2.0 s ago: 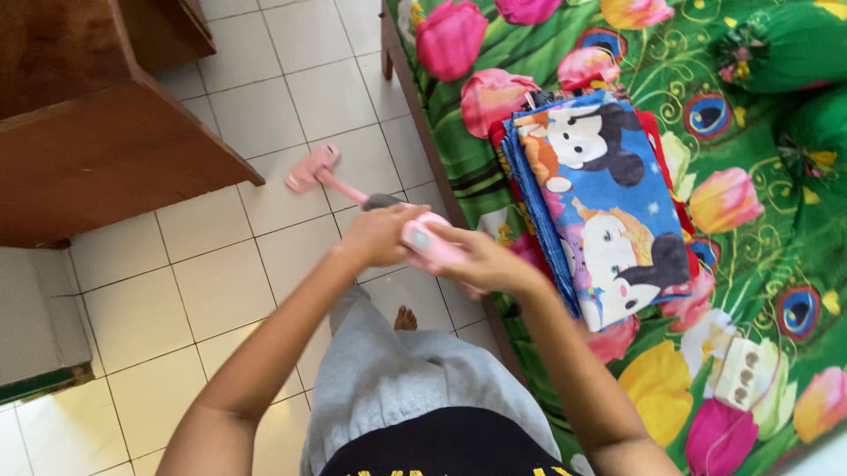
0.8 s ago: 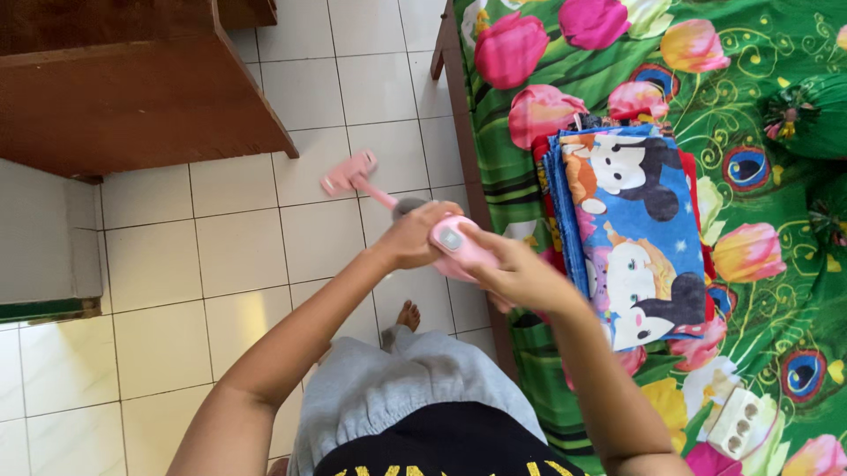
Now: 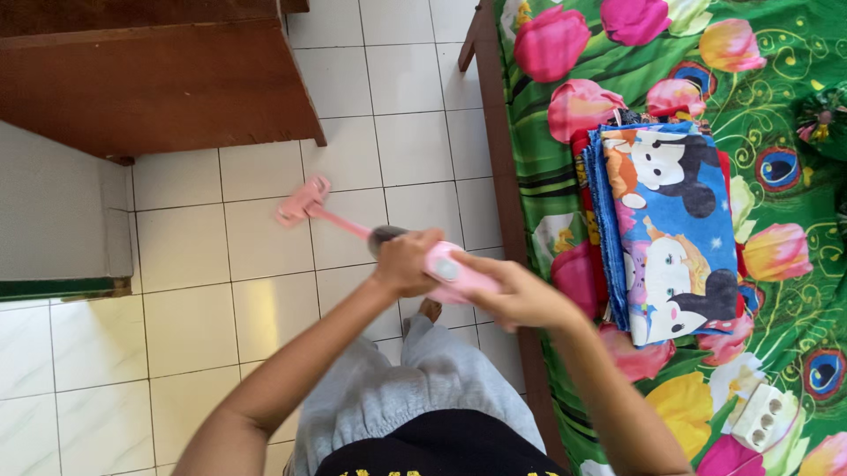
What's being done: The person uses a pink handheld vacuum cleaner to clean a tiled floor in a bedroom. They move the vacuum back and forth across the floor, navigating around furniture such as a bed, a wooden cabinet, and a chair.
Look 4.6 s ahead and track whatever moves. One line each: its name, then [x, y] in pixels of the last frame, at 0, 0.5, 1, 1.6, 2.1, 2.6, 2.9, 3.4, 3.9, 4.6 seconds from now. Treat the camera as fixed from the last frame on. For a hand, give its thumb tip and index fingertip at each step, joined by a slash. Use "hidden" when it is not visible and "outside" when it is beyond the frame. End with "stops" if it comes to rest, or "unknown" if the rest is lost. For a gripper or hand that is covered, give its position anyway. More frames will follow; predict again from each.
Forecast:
pink stick vacuum cleaner: [385, 238] [306, 216] [321, 235] [220, 236] [196, 251] [229, 248] [181, 238] [180, 240] [152, 238] [178, 289]
left hand: [443, 272]/[441, 244] [343, 269]/[350, 239] [384, 284]/[379, 241] [283, 275]/[276, 238] [257, 292]/[249, 254] [323, 267]/[301, 231] [276, 257]/[249, 217] [287, 256]/[266, 213] [269, 276]/[271, 221] [264, 353]/[273, 304]
right hand: [468, 295]/[453, 254] [347, 293]/[350, 258] [393, 301]/[379, 261] [278, 298]/[264, 259] [247, 312]/[240, 278] [309, 270]/[293, 247] [254, 260]/[242, 238] [253, 255]/[241, 230] [187, 281]/[190, 245] [220, 373]/[235, 328]

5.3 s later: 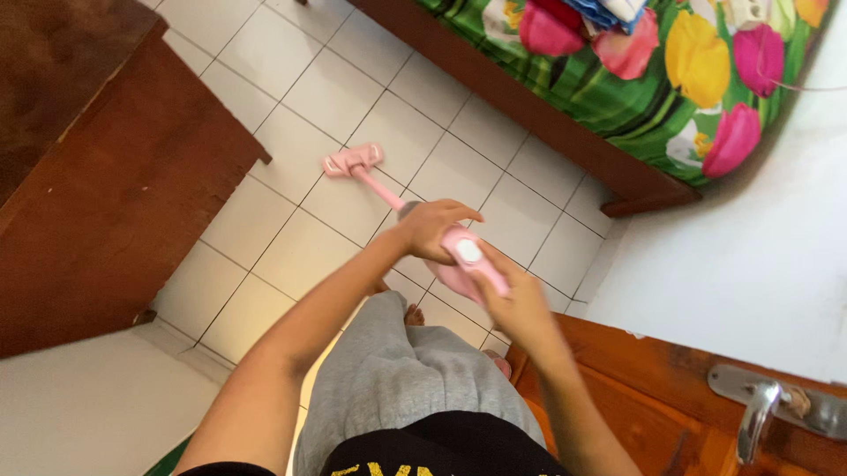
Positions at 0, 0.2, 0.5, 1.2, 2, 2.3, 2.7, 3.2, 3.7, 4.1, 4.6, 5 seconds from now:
pink stick vacuum cleaner: [410, 212] [405, 214] [429, 236] [371, 141] [356, 112] [346, 78] [349, 50] [389, 119] [404, 96] [433, 142] [484, 165] [498, 169]
left hand: [457, 261]/[476, 221] [434, 268]/[446, 230] [470, 285]/[468, 247] [392, 198]/[401, 162] [379, 184]/[396, 145] [358, 136]/[375, 111] [349, 115]/[355, 83] [396, 205]/[419, 170] [406, 165]/[426, 140] [417, 216]/[448, 194] [456, 231]/[493, 219] [460, 230]/[497, 222]
right hand: [476, 275]/[478, 245] [446, 289]/[451, 258] [490, 307]/[489, 269] [401, 213]/[403, 173] [373, 164]/[402, 131] [352, 123]/[381, 93] [336, 112]/[355, 85] [391, 194]/[417, 174] [394, 157]/[418, 138] [409, 212]/[439, 190] [458, 231]/[491, 213] [462, 227]/[496, 212]

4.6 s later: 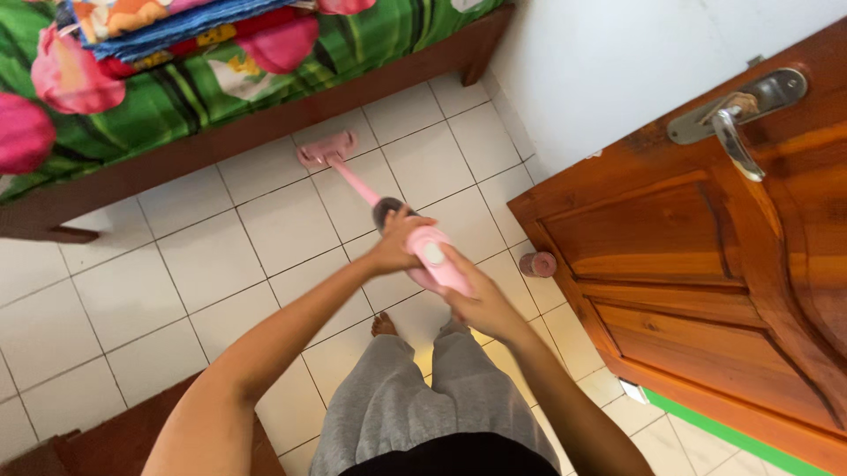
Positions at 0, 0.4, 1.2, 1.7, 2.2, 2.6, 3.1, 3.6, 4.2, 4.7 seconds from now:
pink stick vacuum cleaner: [390, 213] [399, 199] [453, 165] [523, 187] [510, 163] [520, 187] [539, 212] [530, 227] [510, 241] [548, 321]
left hand: [429, 265]/[437, 225] [429, 258]/[439, 218] [467, 225]/[478, 188] [535, 254]/[551, 217] [503, 227]/[525, 195] [509, 253]/[530, 221] [517, 273]/[547, 254] [504, 287]/[534, 269] [486, 297]/[513, 272] [551, 395]/[557, 343]
right hand: [444, 290]/[442, 245] [440, 279]/[443, 237] [489, 241]/[494, 203] [585, 270]/[585, 220] [519, 245]/[541, 209] [525, 264]/[552, 232] [534, 298]/[566, 267] [519, 318]/[553, 287] [501, 318]/[519, 292] [598, 440]/[592, 383]

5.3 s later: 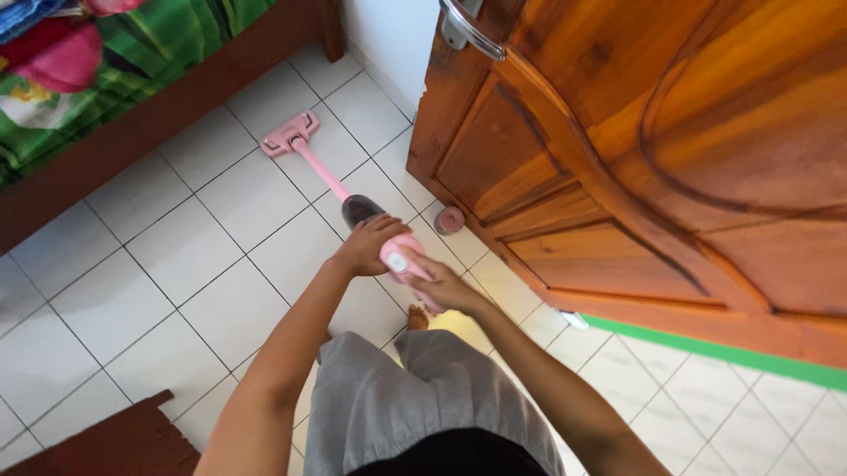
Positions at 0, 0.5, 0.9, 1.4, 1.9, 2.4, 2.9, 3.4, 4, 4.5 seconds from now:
pink stick vacuum cleaner: [361, 212] [405, 253] [331, 237] [332, 298] [306, 332] [230, 362] [299, 437] [250, 424] [428, 423] [367, 466]
left hand: [396, 265]/[409, 229] [473, 291]/[472, 250] [393, 269]/[390, 231] [405, 318]/[398, 280] [391, 335]/[373, 284] [304, 363]/[283, 333] [395, 420]/[363, 375] [326, 410]/[301, 385] [512, 372]/[470, 343] [426, 416]/[399, 400]
right hand: [400, 275]/[396, 239] [488, 310]/[467, 267] [392, 290]/[381, 243] [412, 339]/[395, 299] [403, 341]/[372, 311] [296, 394]/[279, 362] [396, 475]/[355, 415] [324, 465]/[302, 428] [546, 423]/[487, 381] [453, 454]/[417, 430]

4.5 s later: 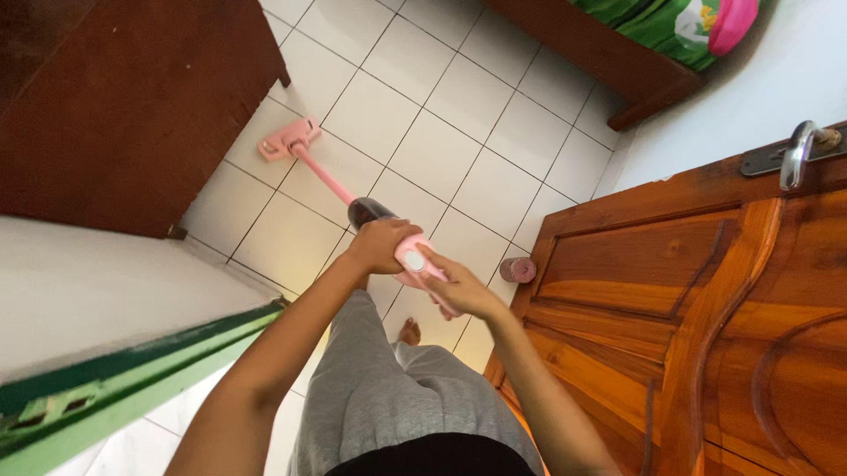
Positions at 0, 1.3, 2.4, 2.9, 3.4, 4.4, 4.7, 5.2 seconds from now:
pink stick vacuum cleaner: [369, 214] [321, 281] [292, 312] [350, 374] [399, 230] [475, 266] [498, 224] [526, 354]
left hand: [414, 261]/[421, 232] [384, 317]/[379, 280] [332, 369]/[325, 305] [392, 425]/[421, 357] [411, 268]/[409, 230] [469, 318]/[476, 267] [471, 290]/[471, 248] [500, 422]/[522, 370]
right hand: [421, 277]/[419, 245] [379, 345]/[378, 305] [319, 428]/[329, 363] outside/[390, 436] [396, 304]/[427, 264] [478, 333]/[522, 309] [484, 276]/[517, 255] [540, 466]/[590, 439]

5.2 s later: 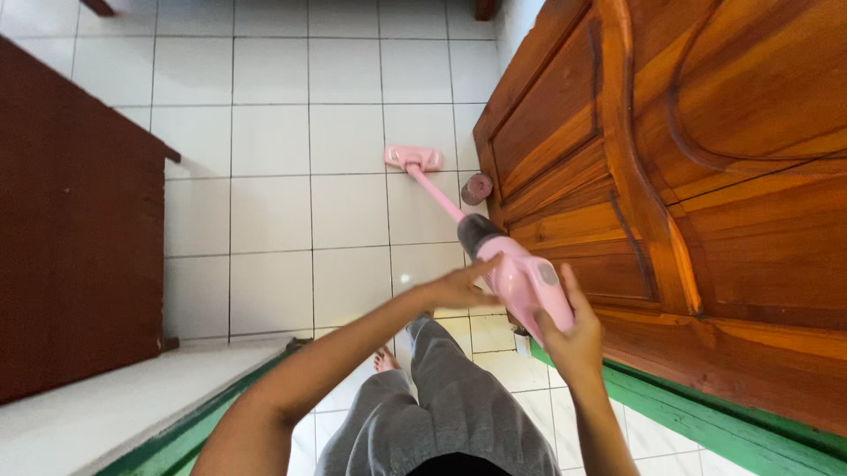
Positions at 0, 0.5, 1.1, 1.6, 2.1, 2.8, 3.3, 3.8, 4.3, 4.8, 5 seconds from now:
pink stick vacuum cleaner: [478, 234] [470, 135] [477, 175] [509, 316] [498, 264] [580, 450] [544, 383] outside [594, 473] outside outside
left hand: [497, 305]/[496, 256] [471, 218]/[461, 198] [462, 253]/[457, 234] [474, 375]/[481, 343] [480, 393]/[489, 361] outside/[630, 452] [547, 433]/[566, 368] outside outside/[638, 475] outside outside
right hand: [538, 313]/[565, 266] [487, 188]/[514, 150] [497, 238]/[523, 206] [572, 406]/[622, 351] [524, 323]/[539, 294] outside [604, 474]/[609, 430] outside outside outside outside

